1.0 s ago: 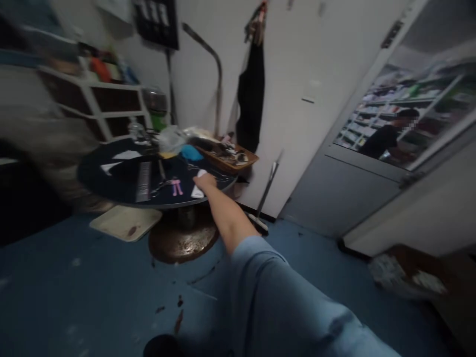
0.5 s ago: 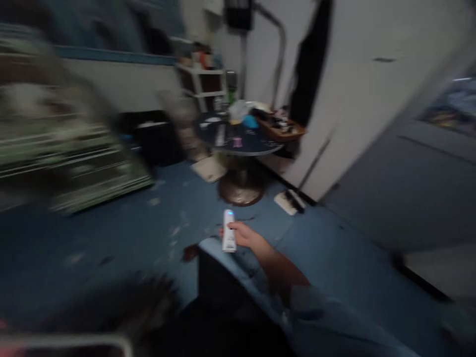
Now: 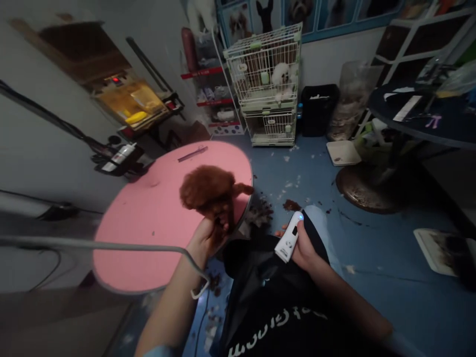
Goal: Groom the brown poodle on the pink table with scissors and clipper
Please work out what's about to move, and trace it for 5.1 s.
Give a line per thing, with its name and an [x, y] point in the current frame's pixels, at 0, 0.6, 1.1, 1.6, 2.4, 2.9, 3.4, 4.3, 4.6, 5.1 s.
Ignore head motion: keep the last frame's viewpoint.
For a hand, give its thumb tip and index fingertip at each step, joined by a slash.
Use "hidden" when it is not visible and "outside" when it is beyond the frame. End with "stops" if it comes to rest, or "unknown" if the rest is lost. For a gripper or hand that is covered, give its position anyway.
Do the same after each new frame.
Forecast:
white electric pet clipper: [289, 236] [291, 245] [295, 235] [287, 229] [290, 220] [289, 213] [284, 214] [272, 216] [285, 218] [298, 224]
brown poodle: [210, 192] [227, 191] [234, 193] [233, 191] hidden hidden hidden [227, 187] [226, 185] [226, 183]
left hand: [225, 209]/[223, 211] [238, 208]/[232, 217] [241, 211]/[235, 220] [243, 207]/[237, 217] unknown
right hand: [300, 218]/[284, 230] [275, 253]/[283, 236] [281, 238]/[288, 228] [274, 238]/[281, 223] [279, 220]/[283, 215] [282, 210]/[281, 211] [279, 210]/[277, 211] [257, 226]/[257, 219] [271, 229]/[269, 214] [284, 227]/[287, 211]

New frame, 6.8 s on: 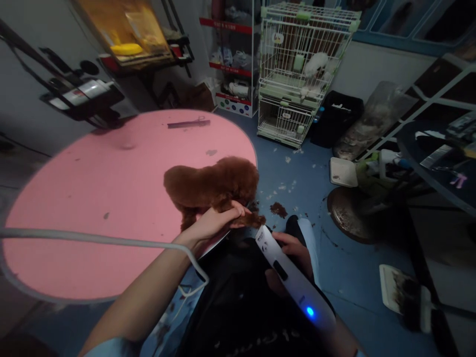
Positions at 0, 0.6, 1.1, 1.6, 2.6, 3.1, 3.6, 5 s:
white electric pet clipper: [293, 279] [281, 284] [276, 283] [277, 281] [294, 251] [253, 243] [220, 273] [277, 232]
brown poodle: [213, 184] [212, 186] [216, 182] [220, 182] [223, 190] [220, 187] [214, 192] [190, 206]
left hand: [246, 211]/[245, 215] [243, 209]/[240, 211] [244, 209]/[244, 211] [246, 211]/[247, 209] [246, 212]/[248, 201] [236, 218]/[236, 215] [224, 210]/[220, 210] [233, 202]/[226, 215]
right hand: [267, 265]/[282, 250] [255, 274]/[265, 258] [256, 272]/[266, 264] [256, 272]/[277, 255] [277, 256]/[275, 241] [239, 257]/[233, 242] [227, 269]/[225, 261] [266, 232]/[268, 225]

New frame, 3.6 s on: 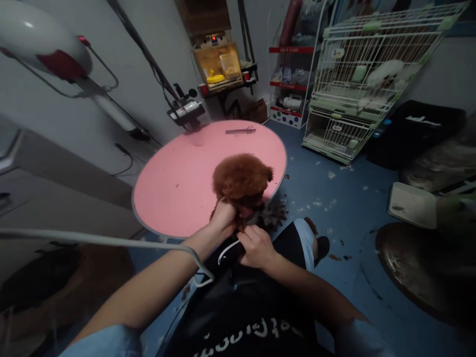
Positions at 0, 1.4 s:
white electric pet clipper: [232, 252] [288, 236]
brown poodle: [241, 183] [222, 190]
left hand: [245, 200]/[242, 199] [255, 196]/[246, 205]
right hand: [238, 251]/[238, 244] [277, 232]/[281, 227]

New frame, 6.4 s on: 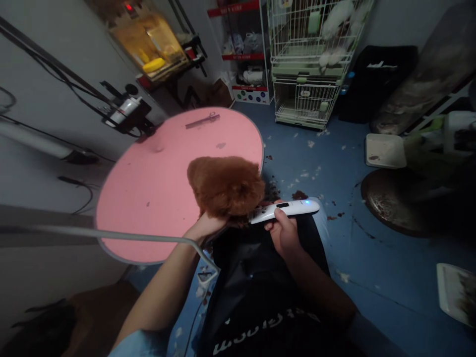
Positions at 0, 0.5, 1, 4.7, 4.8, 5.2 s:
white electric pet clipper: [285, 209] [276, 213] [284, 204] [290, 256] [288, 255] [298, 256]
brown poodle: hidden hidden [222, 187] hidden [214, 174] [217, 173]
right hand: [273, 209]/[276, 204] [266, 210]/[268, 206] [275, 208]/[275, 198] [270, 251]/[287, 235] [270, 251]/[286, 234] [281, 256]/[295, 237]

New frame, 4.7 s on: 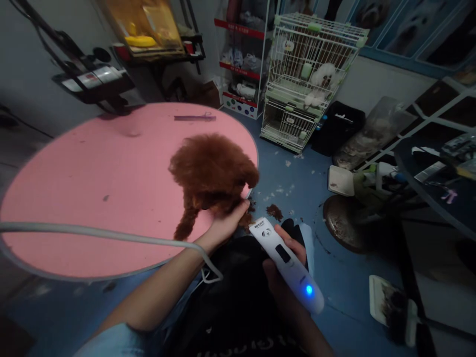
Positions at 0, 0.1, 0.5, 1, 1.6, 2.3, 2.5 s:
white electric pet clipper: [286, 264] [284, 263] [293, 264] [302, 266] [276, 277] [287, 280] [275, 292]
right hand: [266, 260]/[283, 243] [266, 259]/[283, 242] [278, 264]/[288, 246] [281, 261]/[296, 244] [260, 266]/[265, 258] [262, 274]/[265, 254] [257, 281]/[266, 270]

